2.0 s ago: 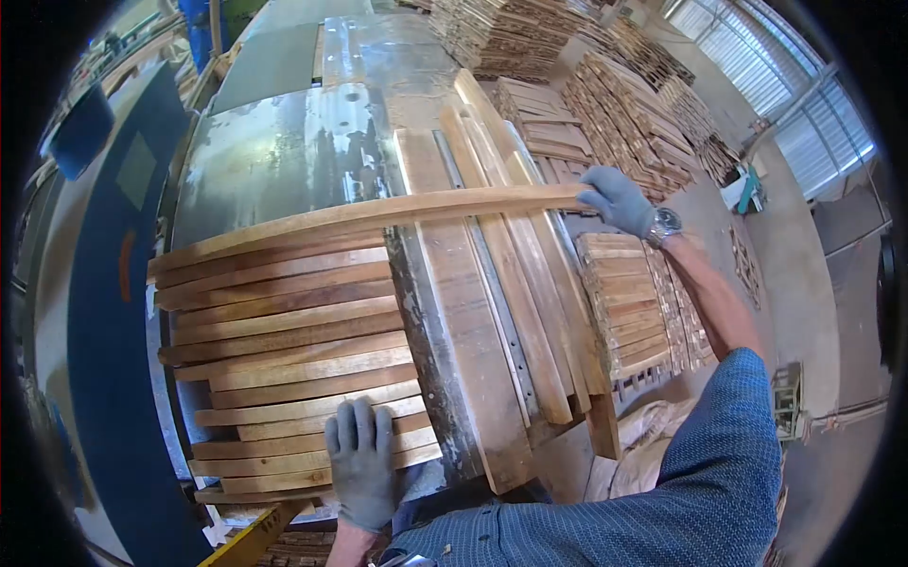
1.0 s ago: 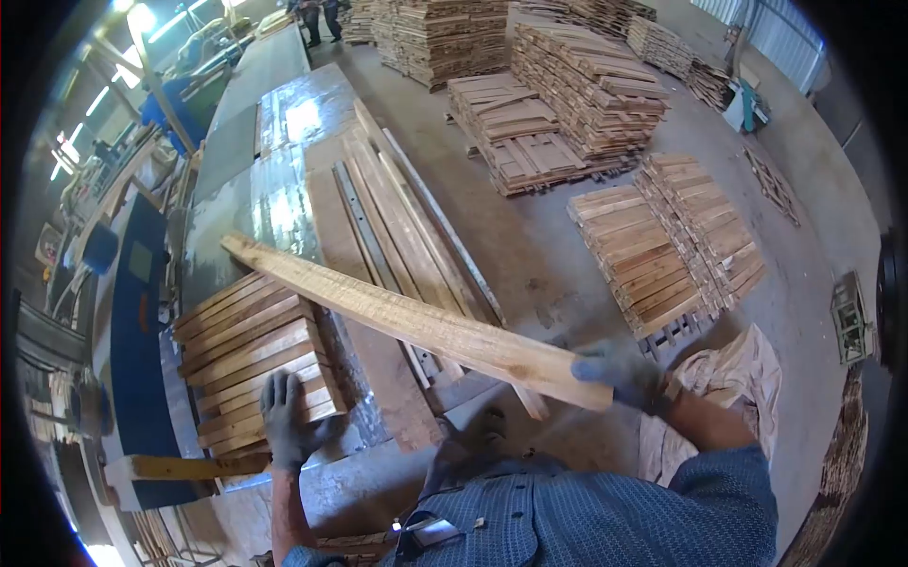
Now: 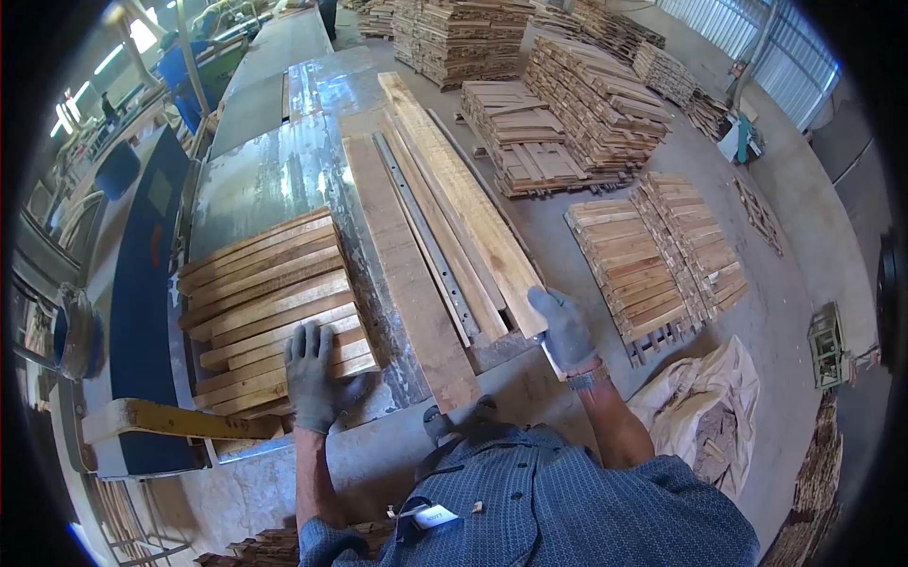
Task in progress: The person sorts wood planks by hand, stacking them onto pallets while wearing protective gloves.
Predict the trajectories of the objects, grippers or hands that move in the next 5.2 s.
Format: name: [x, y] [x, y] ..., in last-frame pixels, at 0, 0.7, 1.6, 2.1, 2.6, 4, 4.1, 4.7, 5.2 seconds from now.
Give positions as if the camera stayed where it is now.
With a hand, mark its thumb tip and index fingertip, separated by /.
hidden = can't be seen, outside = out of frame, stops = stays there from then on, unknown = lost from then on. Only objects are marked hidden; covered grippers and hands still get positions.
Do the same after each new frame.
long wooden plank: [465, 198] [456, 220] [458, 210] [408, 164] stops
bundle of short wooden slats: [272, 315] [272, 315] [272, 315] [272, 315] [272, 315] [268, 323] [264, 321] [266, 301] [264, 298]
left hand: [360, 372]/[328, 331] [364, 371]/[332, 329] [361, 372]/[329, 328] [358, 373]/[325, 329] [343, 383]/[309, 334] [327, 382]/[341, 381] [322, 376]/[340, 377] [311, 327]/[332, 347] [301, 335]/[279, 346]
right hand: [533, 290]/[523, 300] [518, 301]/[520, 323] [507, 342]/[534, 327] [521, 345]/[546, 336] [276, 246]/[287, 217] [247, 256]/[267, 237] [247, 254]/[265, 235] [253, 230]/[269, 213] [264, 224]/[272, 214]

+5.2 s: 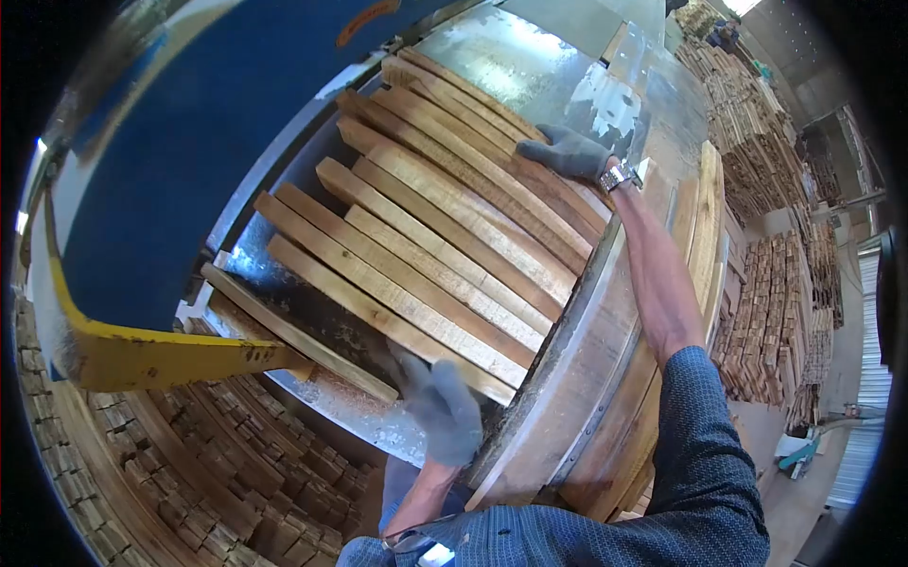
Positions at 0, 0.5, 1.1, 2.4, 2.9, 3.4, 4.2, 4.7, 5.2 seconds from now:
bundle of short wooden slats: [433, 220] [461, 217] [533, 300] [528, 282] [530, 277] [626, 300] [568, 467] [553, 480] [555, 491]
left hand: [449, 362]/[404, 325] [499, 341]/[401, 323] [582, 441]/[488, 410] [495, 439]/[493, 410] [492, 446]/[488, 422] [512, 457]/[534, 446] [506, 432]/[508, 429] [530, 411]/[535, 410] [604, 431]/[592, 428]
right hand: [519, 146]/[527, 137] [517, 148]/[523, 135] [589, 220]/[591, 203] [583, 203]/[569, 197] [597, 202]/[578, 187] [730, 280]/[710, 244] [612, 508]/[631, 500] [563, 545]/[565, 547] [531, 544]/[520, 545]

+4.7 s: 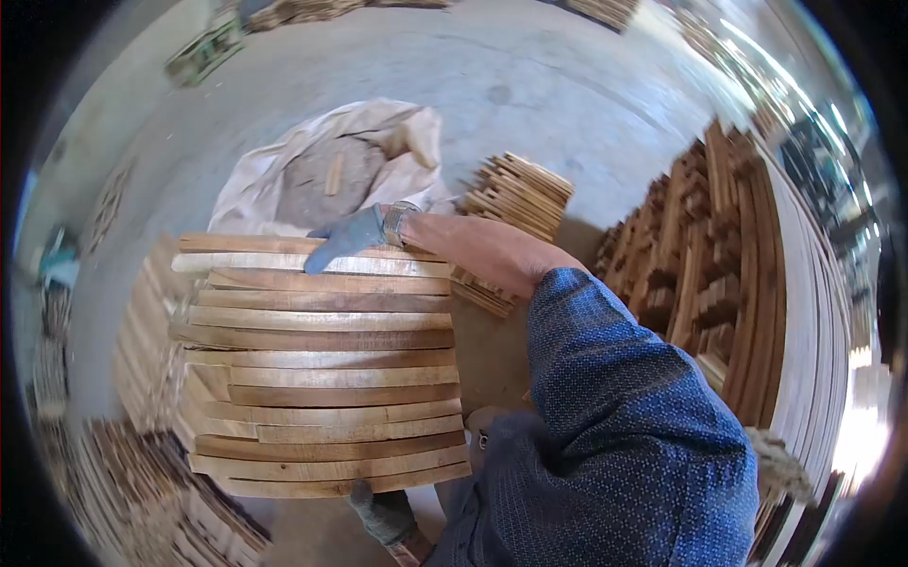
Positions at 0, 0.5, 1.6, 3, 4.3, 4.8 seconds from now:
bundle of short wooden slats: [324, 361] [319, 313] [433, 190] [513, 184] stops
left hand: [361, 486]/[350, 457] [265, 411]/[279, 396] [360, 223]/[367, 223] [483, 161]/[489, 168] [485, 160]/[488, 171] [486, 160]/[482, 169]
right hand: [309, 276]/[310, 245] [352, 254]/[366, 240] [485, 174]/[489, 181] [546, 193]/[545, 201] [539, 192]/[537, 200] [540, 194]/[546, 208]

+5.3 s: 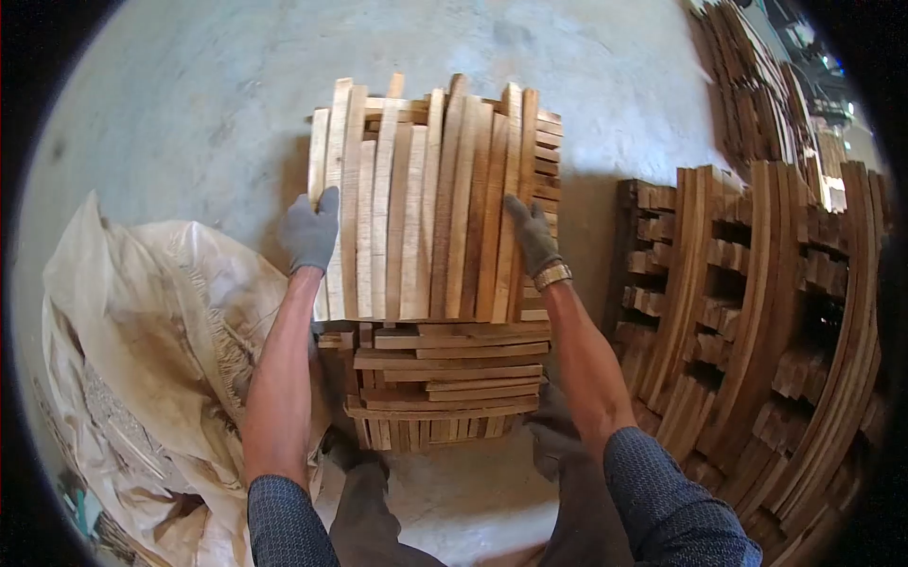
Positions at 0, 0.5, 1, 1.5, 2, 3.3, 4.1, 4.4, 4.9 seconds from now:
bundle of short wooden slats: [421, 206] [413, 208] [416, 205] [412, 218] [415, 242] [407, 215] stops
small bunch of wooden slats: hidden hidden hidden hidden hidden [498, 221] [505, 217] [507, 209] [511, 206]
left hand: [336, 191]/[314, 203] [370, 216]/[303, 199] [375, 222]/[300, 199] [363, 257]/[302, 238] [360, 293]/[310, 277] [443, 302]/[464, 296] [470, 307]/[478, 302] [481, 310]/[481, 305] [487, 311]/[483, 304]
right hand: [509, 197]/[510, 199] [499, 204]/[529, 205] [472, 223]/[533, 197] [469, 221]/[525, 192] [469, 226]/[522, 193] [460, 118]/[477, 96] [464, 122]/[483, 98] [490, 182]/[531, 149] [481, 221]/[526, 184]

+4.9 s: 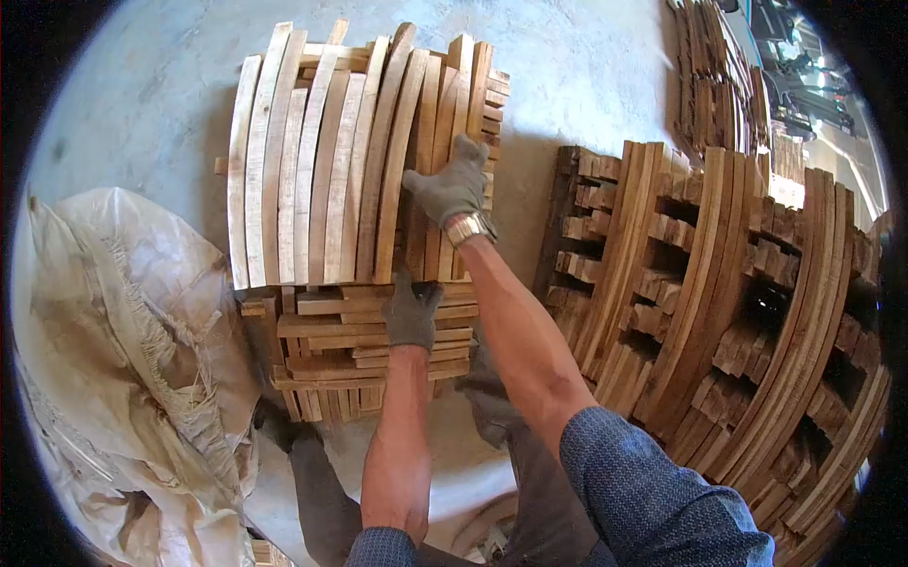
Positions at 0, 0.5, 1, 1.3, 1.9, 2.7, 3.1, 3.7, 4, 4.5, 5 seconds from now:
small bunch of wooden slats: [447, 163] [498, 204] [377, 433] [378, 416] [367, 404] [368, 403] [370, 403] [370, 403] [370, 403] [370, 403] hidden
left hand: [416, 272]/[412, 265] [404, 409]/[413, 409] [324, 498]/[331, 486] [334, 459]/[349, 451] [339, 433]/[356, 427] [346, 428]/[350, 426] [323, 484]/[326, 484] outside outside outside outside
right hand: [414, 177]/[465, 141] [474, 201]/[518, 182] [417, 467]/[394, 443] [402, 443]/[378, 429] [388, 424]/[367, 413] [388, 413]/[381, 403] [441, 455]/[447, 440] outside outside outside outside

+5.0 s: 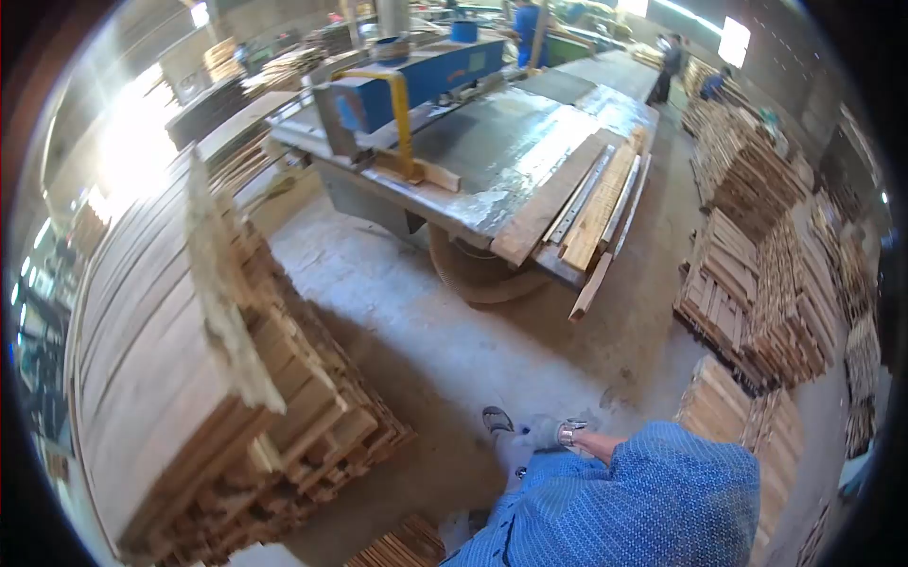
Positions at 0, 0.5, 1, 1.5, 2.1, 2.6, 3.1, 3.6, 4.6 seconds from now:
left hand: [465, 514]/[466, 518] [482, 390]/[482, 398] [407, 287]/[409, 300] [252, 79]/[253, 80] [212, 68]/[203, 77] [251, 74]/[255, 75] [262, 204]/[260, 204] [253, 200]/[255, 204] [210, 204]/[209, 205]
right hand: [514, 444]/[520, 436] [466, 332]/[462, 332] [388, 240]/[388, 241] [331, 231]/[339, 239] [308, 217]/[315, 221] [292, 173]/[295, 177] [282, 120]/[284, 125] [265, 111]/[268, 110] [261, 116]/[267, 114]

